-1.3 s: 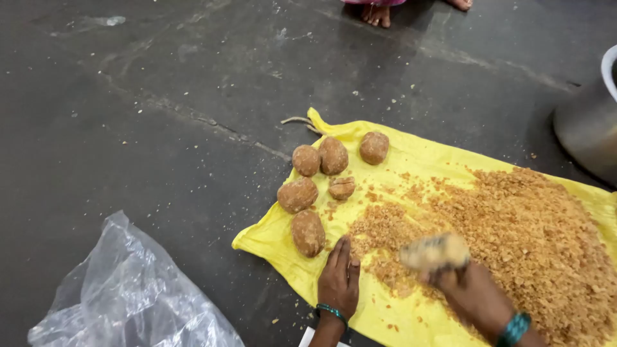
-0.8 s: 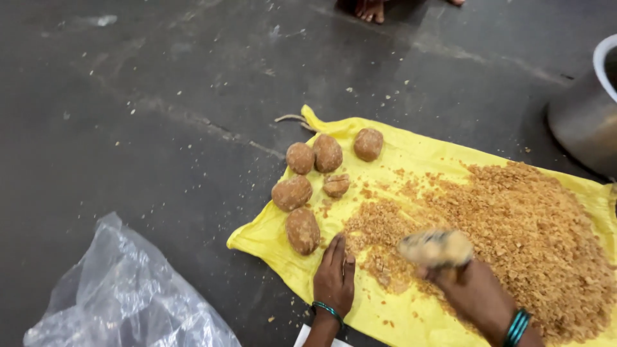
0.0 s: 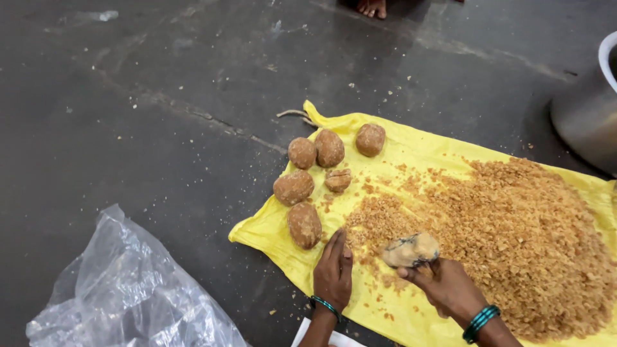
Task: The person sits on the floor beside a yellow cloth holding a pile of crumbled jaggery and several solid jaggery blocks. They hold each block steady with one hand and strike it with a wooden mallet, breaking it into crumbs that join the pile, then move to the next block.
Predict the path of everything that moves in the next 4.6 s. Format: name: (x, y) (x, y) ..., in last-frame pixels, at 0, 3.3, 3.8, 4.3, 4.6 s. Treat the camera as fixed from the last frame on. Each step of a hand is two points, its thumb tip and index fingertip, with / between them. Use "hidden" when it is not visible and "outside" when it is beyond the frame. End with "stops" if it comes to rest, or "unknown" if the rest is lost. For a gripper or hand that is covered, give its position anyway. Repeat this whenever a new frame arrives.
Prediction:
wooden-handled mallet: (416, 260) hidden hidden (492, 225) (435, 225)
small cracked jaggery block: (337, 180) (337, 180) (419, 223) (410, 234) (410, 234)
left hand: (347, 248)/(343, 233) (436, 194)/(408, 174) (412, 240)/(405, 205) (404, 267)/(392, 221) (405, 267)/(385, 223)

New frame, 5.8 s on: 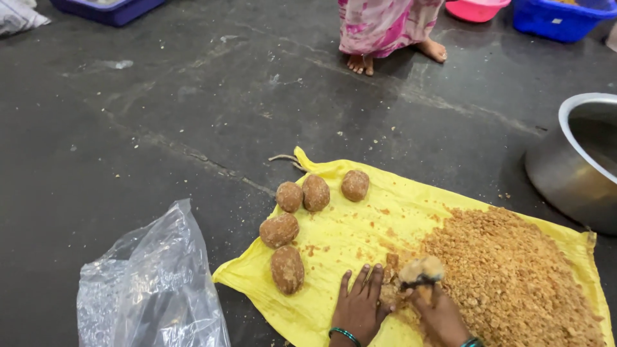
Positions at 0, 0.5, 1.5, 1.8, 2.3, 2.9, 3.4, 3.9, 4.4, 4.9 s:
wooden-handled mallet: (422, 282) (417, 282) (473, 257) (415, 277) (396, 274) (409, 275) (422, 287) (441, 283) (461, 239) (484, 245)
small cracked jaggery block: (391, 286) (391, 286) (393, 289) (387, 294) (383, 299) stops
left hand: (394, 303)/(378, 265) (393, 304)/(379, 267) (388, 306)/(378, 272) (386, 307)/(373, 271) (371, 307)/(364, 271) (381, 311)/(368, 272) (379, 317)/(379, 293) (378, 315)/(375, 296) (378, 314)/(376, 293) (377, 311)/(369, 277)
right hand: (413, 284)/(424, 282) (412, 290)/(420, 286) (445, 259)/(445, 266) (405, 284)/(412, 290) (391, 279)/(402, 281) (401, 280)/(410, 281) (423, 287)/(429, 302) (426, 293)/(434, 301) (439, 248)/(442, 256) (459, 250)/(463, 257)

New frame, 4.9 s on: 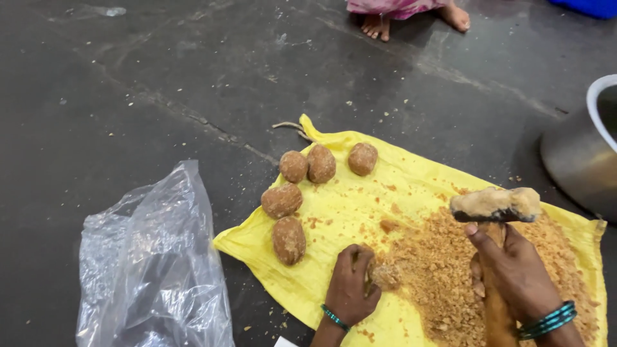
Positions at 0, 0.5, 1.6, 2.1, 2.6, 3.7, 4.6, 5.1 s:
wooden-handled mallet: (493, 227) (468, 229) (409, 222) (426, 233) (391, 248) (419, 238) (413, 301) (453, 290)
left hand: (375, 286)/(370, 253) (374, 282)/(352, 239) (373, 284)/(359, 244) (373, 282)/(361, 245) (374, 282)/(361, 245) (366, 276)/(362, 252) (396, 239)/(395, 230) (442, 289)/(441, 257)
right hand: (467, 231)/(468, 238) (452, 235)/(452, 240) (397, 228)/(403, 230) (414, 237)/(422, 237) (391, 252)/(399, 257) (411, 244)/(417, 245) (422, 320)/(422, 316) (466, 292)/(468, 281)

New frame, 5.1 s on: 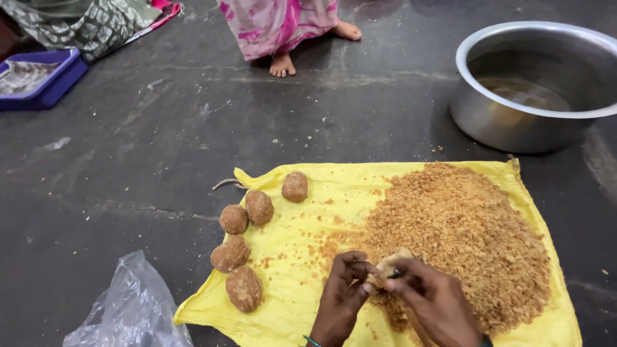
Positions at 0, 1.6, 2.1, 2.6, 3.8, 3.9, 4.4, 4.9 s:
wooden-handled mallet: (400, 280) (406, 289) (406, 289) (397, 247) (392, 214) (392, 194) (401, 227) (404, 235)
left hand: (371, 287)/(363, 257) (340, 242)/(337, 221) (323, 258)/(317, 237) (326, 298)/(304, 265) stops

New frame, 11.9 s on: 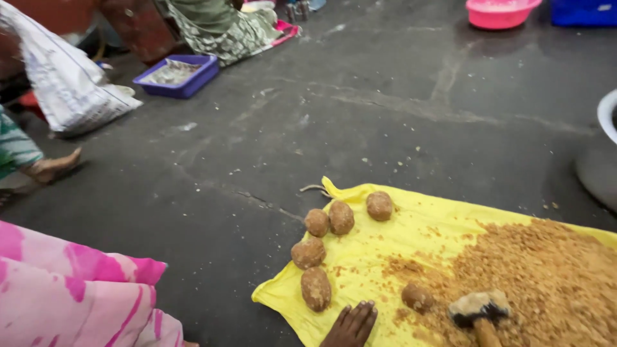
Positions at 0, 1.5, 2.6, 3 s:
wooden-handled mallet: (483, 322) (501, 275) (493, 287) (468, 298)
left hand: (366, 331)/(371, 310) outside/(374, 310) outside/(374, 310) outside/(376, 309)
right hand: (533, 332)/(544, 316) (488, 303)/(490, 319) (480, 308)/(486, 333) (466, 318)/(481, 346)

